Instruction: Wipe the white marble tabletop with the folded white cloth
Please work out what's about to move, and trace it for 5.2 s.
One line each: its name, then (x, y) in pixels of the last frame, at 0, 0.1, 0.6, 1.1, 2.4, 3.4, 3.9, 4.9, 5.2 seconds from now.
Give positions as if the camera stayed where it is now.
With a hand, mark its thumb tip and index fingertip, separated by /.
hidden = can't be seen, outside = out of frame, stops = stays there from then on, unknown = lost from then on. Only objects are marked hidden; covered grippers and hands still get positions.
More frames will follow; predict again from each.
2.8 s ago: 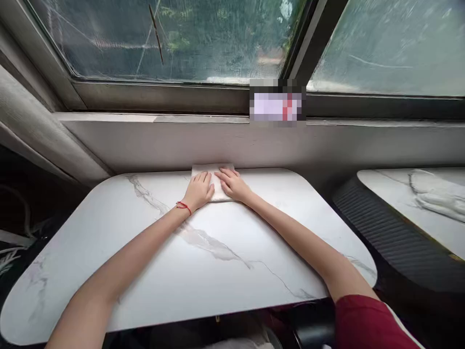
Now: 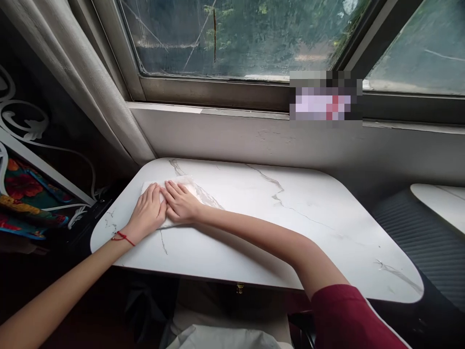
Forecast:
folded white cloth: (167, 203) (166, 199) (163, 178) (170, 167) (177, 172) (202, 233) (224, 195) (229, 170) (231, 171)
left hand: (163, 201)/(161, 187) (161, 196)/(159, 182) (158, 177)/(160, 166) (166, 164)/(167, 157) (173, 167)/(171, 160) (189, 231)/(195, 205) (216, 187)/(220, 173) (224, 164)/(224, 158) (225, 166)/(224, 159)
right hand: (165, 207)/(161, 188) (164, 201)/(160, 185) (161, 182)/(160, 168) (169, 167)/(167, 158) (177, 174)/(176, 164) (192, 256)/(190, 224) (207, 202)/(213, 178) (220, 171)/(221, 158) (222, 174)/(222, 160)

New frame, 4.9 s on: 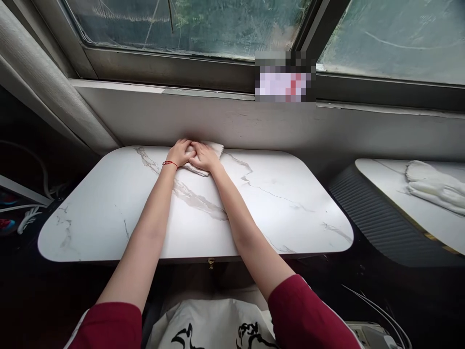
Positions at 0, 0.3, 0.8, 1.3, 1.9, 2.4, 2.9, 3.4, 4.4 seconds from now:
folded white cloth: (200, 158) (202, 159) (223, 176) (253, 206) (256, 164) (260, 167) (295, 212) (295, 206) (276, 161)
left hand: (194, 152)/(194, 146) (195, 153)/(195, 146) (216, 172)/(214, 157) (247, 200)/(246, 180) (250, 157)/(248, 153) (253, 160)/(251, 152) (293, 214)/(289, 191) (291, 206)/(290, 187) (261, 169)/(264, 156)
right hand: (190, 159)/(190, 145) (192, 162)/(192, 148) (213, 183)/(212, 165) (244, 214)/(241, 187) (247, 166)/(246, 153) (251, 169)/(248, 156) (289, 221)/(282, 194) (288, 210)/(285, 190) (269, 161)/(267, 156)

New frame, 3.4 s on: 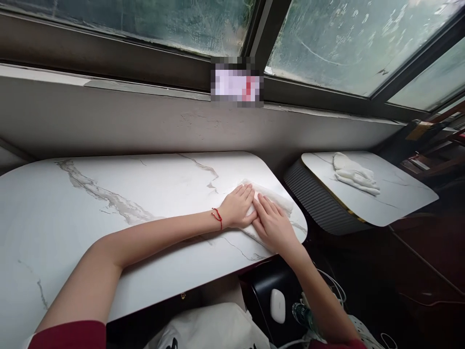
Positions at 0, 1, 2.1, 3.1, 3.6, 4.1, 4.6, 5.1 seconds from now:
folded white cloth: (260, 210) (240, 165) (263, 195) (263, 202) (231, 169) (225, 166) (215, 185) (210, 191)
left hand: (257, 212)/(255, 191) (226, 175)/(228, 161) (257, 205)/(254, 192) (255, 212)/(255, 191) (230, 178)/(228, 167) (220, 170)/(222, 155) (209, 183)/(207, 181) (207, 195)/(208, 182)
right hand: (255, 215)/(251, 196) (233, 165)/(231, 160) (261, 186)/(261, 193) (257, 202)/(271, 190) (229, 171)/(234, 156) (222, 164)/(228, 153) (212, 185)/(217, 170) (213, 192)/(217, 178)

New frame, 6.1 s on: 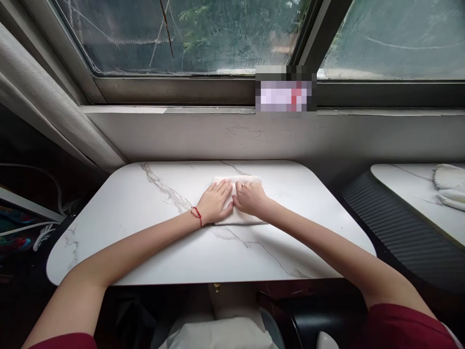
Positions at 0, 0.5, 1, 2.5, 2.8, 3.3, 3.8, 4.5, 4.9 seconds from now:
folded white cloth: (237, 201) (214, 173) (216, 184) (171, 204) (170, 188) (165, 180) (158, 177) (125, 222) (100, 246)
left hand: (232, 202)/(232, 186) (212, 174)/(209, 164) (209, 184)/(210, 180) (171, 211)/(164, 194) (170, 192)/(164, 179) (164, 185)/(160, 174) (158, 183)/(152, 172) (129, 229)/(118, 217) unknown
right hand: (236, 195)/(241, 192) (218, 176)/(220, 166) (221, 181)/(220, 174) (174, 217)/(175, 191) (171, 201)/(175, 180) (164, 193)/(171, 175) (159, 190)/(161, 171) (131, 241)/(132, 211) (117, 272)/(107, 243)

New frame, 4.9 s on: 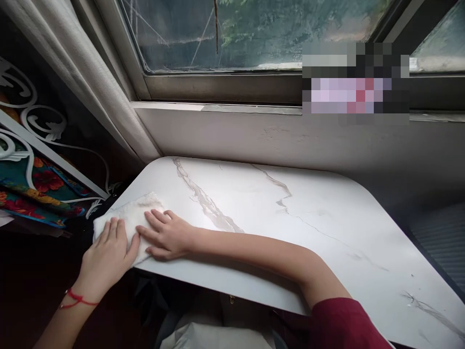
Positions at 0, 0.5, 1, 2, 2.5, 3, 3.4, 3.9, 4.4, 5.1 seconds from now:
folded white cloth: (133, 228) (178, 174) (188, 212) (223, 171) (226, 183) (240, 190) (244, 217) (273, 249) (273, 195) (280, 183)
right hand: (144, 255)/(138, 227) (176, 190)/(178, 175) (188, 240)/(192, 214) (234, 181)/(228, 171) (230, 175)/(234, 173) (230, 188)/(234, 173) (237, 213)/(243, 200) (261, 239)/(271, 218) (263, 194)/(271, 179) (270, 181)/(276, 167)

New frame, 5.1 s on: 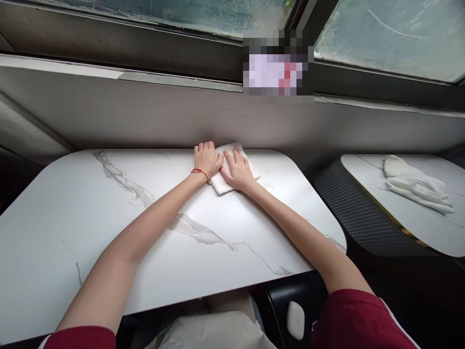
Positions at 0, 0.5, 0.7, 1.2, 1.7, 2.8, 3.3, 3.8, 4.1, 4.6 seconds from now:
folded white cloth: (230, 169) (229, 169) (230, 168) (258, 205) (285, 231) (271, 169) (271, 165) (274, 172) (286, 189) (304, 216)
left hand: (218, 154)/(215, 151) (218, 155)/(215, 150) (219, 155)/(216, 151) (254, 190)/(247, 181) (289, 235)/(283, 205) (271, 169)/(269, 154) (272, 164)/(271, 152) (274, 174)/(272, 159) (286, 192)/(284, 174) (305, 221)/(301, 196)
right hand: (220, 168)/(224, 153) (222, 168)/(225, 154) (226, 169)/(226, 156) (257, 205)/(256, 188) (288, 235)/(285, 209) (273, 169)/(270, 156) (275, 165)/(272, 153) (279, 173)/(275, 161) (292, 192)/(287, 176) (309, 219)/(303, 199)

